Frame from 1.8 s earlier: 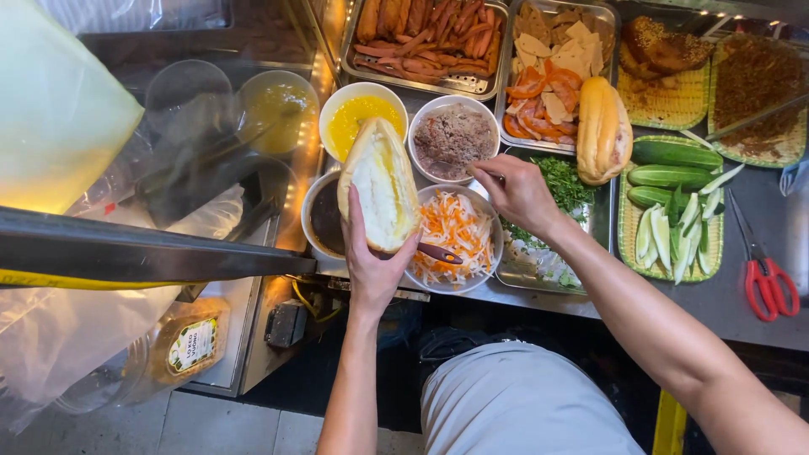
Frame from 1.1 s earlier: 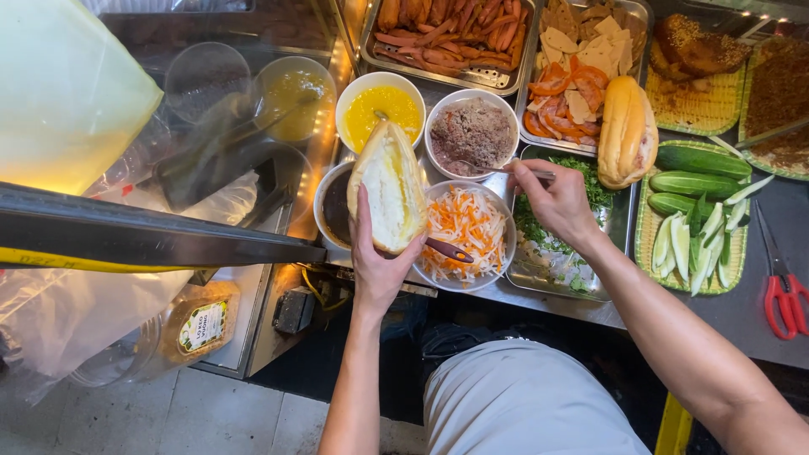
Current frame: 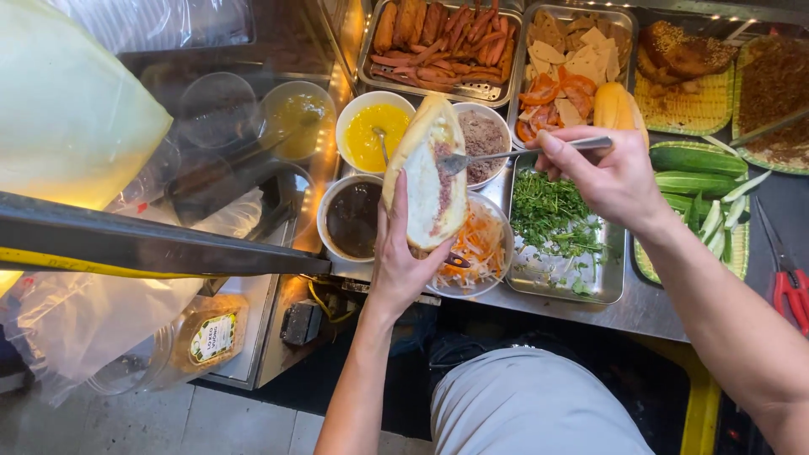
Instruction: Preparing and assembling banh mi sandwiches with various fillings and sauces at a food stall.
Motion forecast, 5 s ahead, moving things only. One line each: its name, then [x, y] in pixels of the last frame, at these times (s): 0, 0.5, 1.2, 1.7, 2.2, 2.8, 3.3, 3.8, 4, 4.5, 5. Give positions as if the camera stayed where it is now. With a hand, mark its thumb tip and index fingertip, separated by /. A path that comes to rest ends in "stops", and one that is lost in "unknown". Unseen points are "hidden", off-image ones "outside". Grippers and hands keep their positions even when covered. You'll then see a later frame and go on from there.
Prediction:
split baguette sandwich: [427, 174] [402, 194] [744, 239] outside outside outside outside outside outside [735, 314] [564, 321]
metal pâté spoon: [516, 153] [508, 149] [507, 176] stops
metal tongs: hidden hidden outside outside outside outside outside outside outside outside [610, 238]
left hand: [451, 239]/[395, 169] [439, 257]/[378, 192] [730, 316]/[712, 220] outside outside outside outside outside outside [768, 365]/[705, 312] [599, 365]/[524, 320]
right hand: [547, 145]/[533, 145] [528, 150]/[520, 147] outside outside outside outside outside outside outside outside [628, 269]/[636, 242]

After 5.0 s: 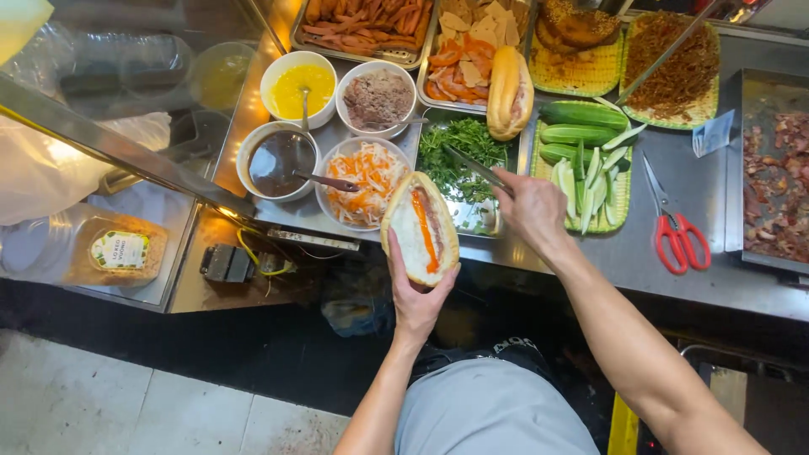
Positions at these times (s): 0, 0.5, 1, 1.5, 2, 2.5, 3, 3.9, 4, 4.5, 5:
split baguette sandwich: [421, 230] [433, 196] [447, 166] [467, 179] [466, 171] [500, 190] [510, 188] [534, 184] [513, 179] [431, 145] [422, 105]
metal tongs: [480, 171] [522, 178] [512, 234] [512, 189] [588, 201] [607, 221] [583, 212] [559, 112] [530, 93] [487, 69] [496, 62]
bunch of green herbs: hidden [465, 137] [449, 171] [474, 188] [470, 176] [506, 192] [511, 198] [541, 192] [519, 194] [437, 158] [429, 116]
cucumber strips: hidden hidden hidden hidden hidden [572, 179] [532, 160] [532, 184] [515, 167] [427, 137] [416, 101]
left hand: [452, 270]/[385, 228] [464, 241]/[402, 194] [481, 208]/[412, 165] [497, 230]/[430, 176] [496, 221]/[431, 167] [522, 236]/[468, 176] [531, 238]/[480, 173] [525, 194]/[474, 152] [507, 177]/[474, 153] [411, 140]/[416, 128] [388, 97]/[412, 89]
right hand: [490, 193]/[497, 169] [531, 201]/[542, 182] [525, 267]/[537, 231] [524, 222]/[539, 194] [586, 238]/[606, 210] [616, 244]/[629, 231] [595, 249]/[609, 229] [562, 162]/[536, 150] [550, 157]/[525, 147] [500, 85]/[514, 79] [508, 77]/[516, 65]

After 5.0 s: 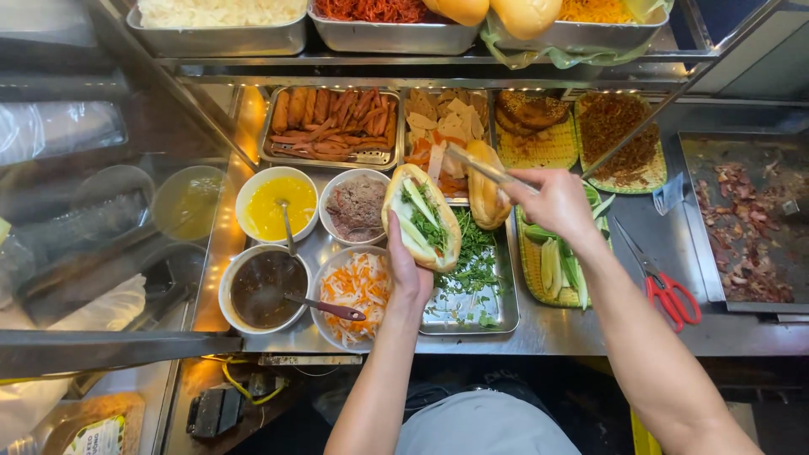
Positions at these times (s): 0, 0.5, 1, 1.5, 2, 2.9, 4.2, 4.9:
split baguette sandwich: [422, 219] [415, 220] [420, 200] [413, 207] [420, 199] [413, 208] [399, 216] [392, 208]
metal tongs: [488, 171] [487, 143] [488, 174] [507, 118] [525, 123] [524, 130] [497, 155] [490, 216]
bunch of green herbs: [431, 227] [422, 229] [430, 208] [422, 217] [427, 207] [423, 218] [411, 233] [381, 199]
cucumber strips: [416, 215] [410, 216] [416, 204] [408, 224] [413, 215] [405, 223] [392, 233] [384, 227]
pale pork roll slice: hidden hidden [418, 150] [404, 178] [413, 171] [406, 179] [389, 183] [385, 176]
brownish pork slice: hidden hidden hidden hidden hidden [482, 106] [398, 211] [395, 199]
left hand: [390, 218]/[407, 201] [382, 218]/[398, 199] [387, 197]/[402, 180] [379, 208]/[394, 188] [388, 198]/[404, 179] [381, 205]/[397, 186] [379, 218]/[390, 199] [362, 217]/[381, 193]
right hand: [507, 190]/[509, 175] [501, 161]/[504, 139] [519, 189]/[510, 174] [516, 130]/[525, 113] [540, 141]/[542, 125] [541, 152]/[545, 131] [518, 168]/[520, 151] [520, 223]/[505, 206]

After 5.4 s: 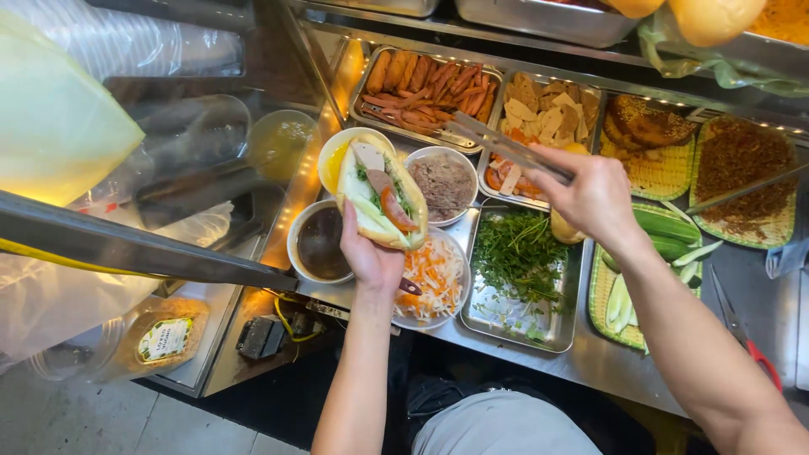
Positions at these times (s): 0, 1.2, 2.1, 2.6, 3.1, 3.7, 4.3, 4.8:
split baguette sandwich: [382, 192] [496, 195] [664, 279] [591, 219] [576, 205] [601, 201] [807, 306] outside
metal tongs: [508, 148] [578, 240] [707, 196] [699, 205] [681, 180] [712, 243] outside outside
cucumber strips: [369, 212] [474, 220] [640, 301] [572, 236] [553, 227] [580, 219] [773, 316] outside
pale pork roll slice: [368, 157] [486, 154] [663, 237] [598, 183] hidden hidden hidden hidden
orange-edged ham slice: [396, 211] [502, 225] [664, 307] [594, 244] [576, 234] [606, 227] [796, 335] outside
left hand: [347, 200]/[367, 171] [455, 197]/[481, 173] [631, 269]/[644, 245] [562, 207]/[583, 193] [542, 199]/[564, 185] [565, 191]/[589, 178] [781, 282]/[803, 276] outside
right hand: [522, 181]/[525, 154] [606, 291]/[616, 257] [703, 226]/[718, 205] [717, 232]/[725, 215] [681, 208]/[696, 191] [735, 280]/[739, 255] outside outside

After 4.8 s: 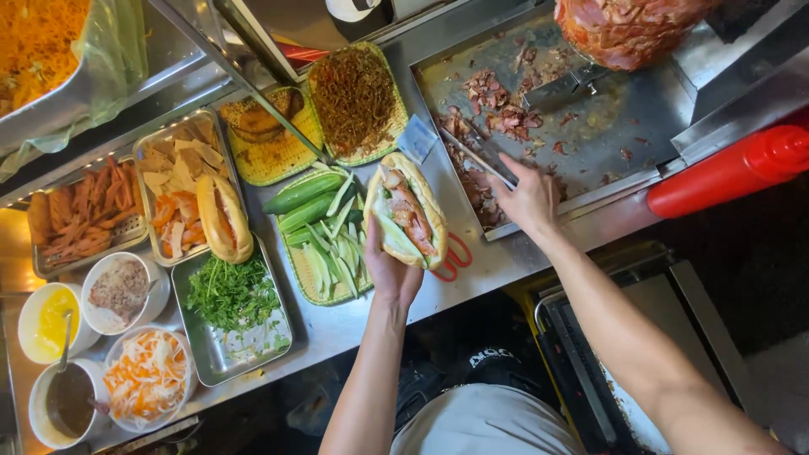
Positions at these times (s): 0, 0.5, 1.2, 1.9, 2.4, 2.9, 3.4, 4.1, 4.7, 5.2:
split baguette sandwich: [406, 212] [424, 186] [364, 188] [170, 314] outside outside outside outside outside outside
metal tongs: [478, 152] [506, 176] [398, 250] [243, 269] outside outside outside outside [48, 378] [135, 389]
cucumber strips: [394, 236] [414, 208] hidden hidden hidden hidden hidden hidden hidden hidden
orange-edged ham slice: [420, 235] [437, 204] hidden hidden hidden hidden hidden hidden hidden hidden
left hand: [368, 217]/[394, 193] [389, 186]/[418, 167] [327, 195]/[358, 171] [141, 357]/[166, 305] outside outside outside outside outside outside
right hand: [492, 180]/[501, 154] [510, 207]/[518, 179] [408, 287]/[410, 250] [257, 313]/[244, 274] outside outside outside outside [18, 438]/[7, 393] [129, 418]/[119, 398]

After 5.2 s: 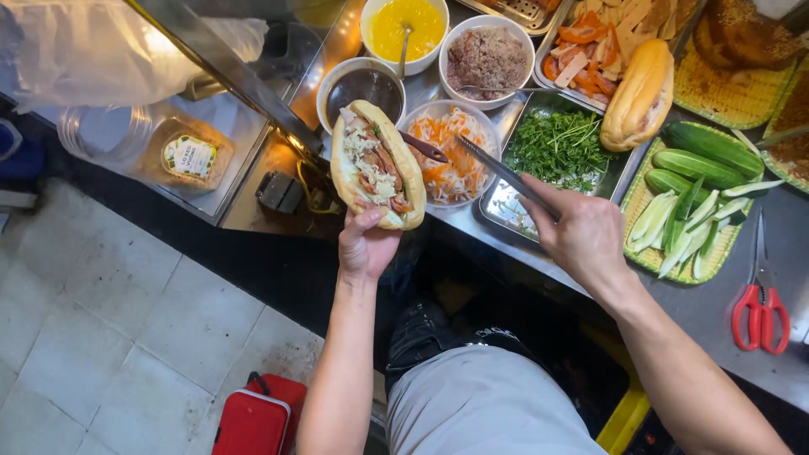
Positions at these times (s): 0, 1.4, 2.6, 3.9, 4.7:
split baguette sandwich: [377, 166] [406, 133] [407, 131] [283, 182] [315, 117]
metal tongs: [506, 174] [394, 170] [384, 156] [399, 196] [399, 196]
sauce ladle with brown handle: [417, 144] hidden hidden [344, 99] [403, 61]
clump of white shredded topping: [372, 167] [405, 150] hidden hidden hidden
clump of pickled carrot and daikon: hidden [368, 96] [388, 139] [280, 183] [312, 119]
left hand: [377, 215]/[378, 165] [358, 131]/[393, 109] [359, 149]/[398, 118] [271, 239]/[289, 176] [303, 168]/[323, 114]
right hand: [522, 204]/[525, 178] [458, 213]/[476, 174] [431, 211]/[444, 173] [377, 108]/[381, 88] [496, 69]/[493, 65]

